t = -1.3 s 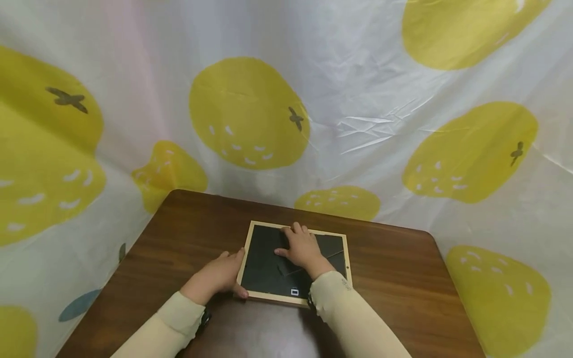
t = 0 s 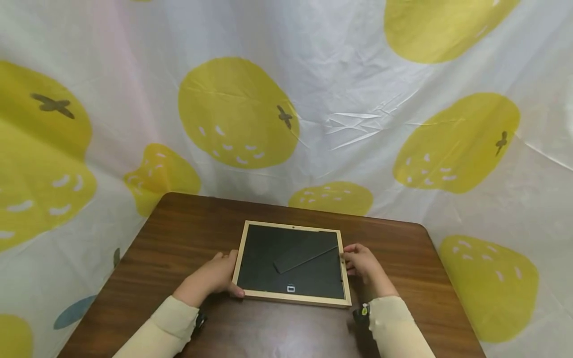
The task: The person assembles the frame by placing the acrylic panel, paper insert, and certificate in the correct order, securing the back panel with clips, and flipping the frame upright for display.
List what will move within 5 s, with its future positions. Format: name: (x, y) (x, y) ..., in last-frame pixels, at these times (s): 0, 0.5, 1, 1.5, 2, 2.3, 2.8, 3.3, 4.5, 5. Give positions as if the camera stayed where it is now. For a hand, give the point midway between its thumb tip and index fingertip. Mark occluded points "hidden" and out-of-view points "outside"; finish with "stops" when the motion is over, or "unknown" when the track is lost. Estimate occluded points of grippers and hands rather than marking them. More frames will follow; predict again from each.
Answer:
wooden picture frame: (292, 262) (292, 263) (291, 264) (290, 262) (291, 261) (291, 261) (290, 263) (290, 263) (288, 244) (292, 242)
left hand: (247, 268) (247, 267) (246, 267) (248, 273) (249, 274) (248, 273) (235, 276) (231, 276) (253, 229) (267, 215)
right hand: (342, 249) (342, 252) (340, 252) (340, 251) (340, 252) (340, 251) (335, 237) (323, 238) (328, 243) (328, 211)

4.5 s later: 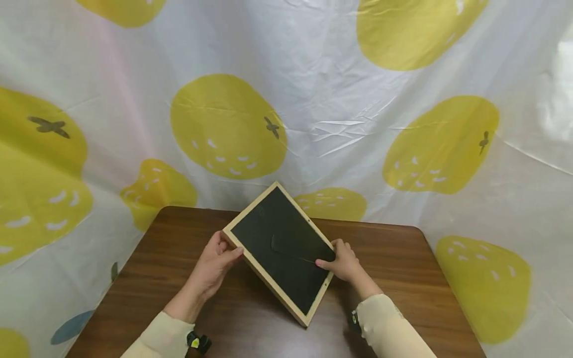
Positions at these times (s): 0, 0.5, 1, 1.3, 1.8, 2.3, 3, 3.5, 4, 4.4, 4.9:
wooden picture frame: (282, 251) (284, 248) (297, 249) (306, 244) (305, 231) (294, 243) (292, 252) stops
left hand: (247, 236) (258, 222) (273, 227) (274, 249) (250, 244) (238, 222) (241, 224) (241, 225) (240, 227) (239, 227) (241, 234)
right hand: (323, 248) (319, 216) (295, 204) (312, 202) (359, 204) (351, 234) (346, 251) (318, 256) (281, 262) (279, 268) (286, 273)

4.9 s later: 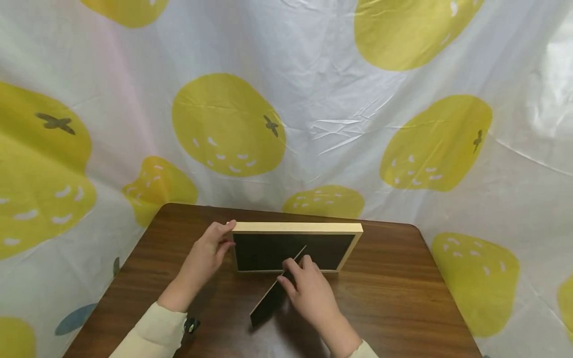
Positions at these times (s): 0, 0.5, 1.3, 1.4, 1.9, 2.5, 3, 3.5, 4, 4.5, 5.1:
wooden picture frame: (295, 248) (296, 242) (296, 244) (295, 244) (293, 244) (293, 242) (292, 242) (289, 242) (287, 242) (285, 242) (282, 240)
left hand: (241, 230) (244, 226) (242, 230) (242, 230) (239, 231) (237, 224) (246, 219) (264, 227) (298, 241) (303, 250) (307, 259)
right hand: (284, 268) (289, 267) (288, 271) (288, 270) (367, 240) (355, 242) (350, 251) (345, 257) (342, 268) (331, 278) (318, 284)

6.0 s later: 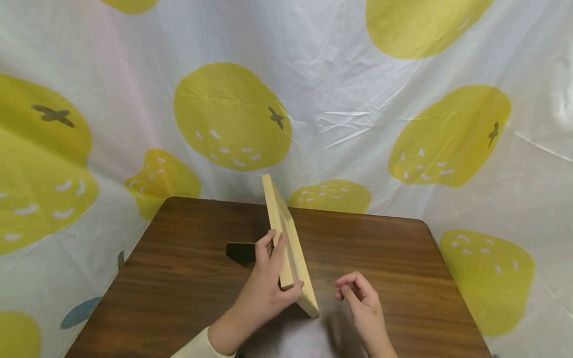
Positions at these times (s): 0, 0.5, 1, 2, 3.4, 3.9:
wooden picture frame: (289, 247) (278, 245) (272, 244) (276, 253) (284, 235) hidden
left hand: (296, 253) (265, 245) (246, 241) (243, 245) (237, 250) unknown
right hand: (339, 278) (341, 278) (340, 274) (333, 215) (338, 223) unknown

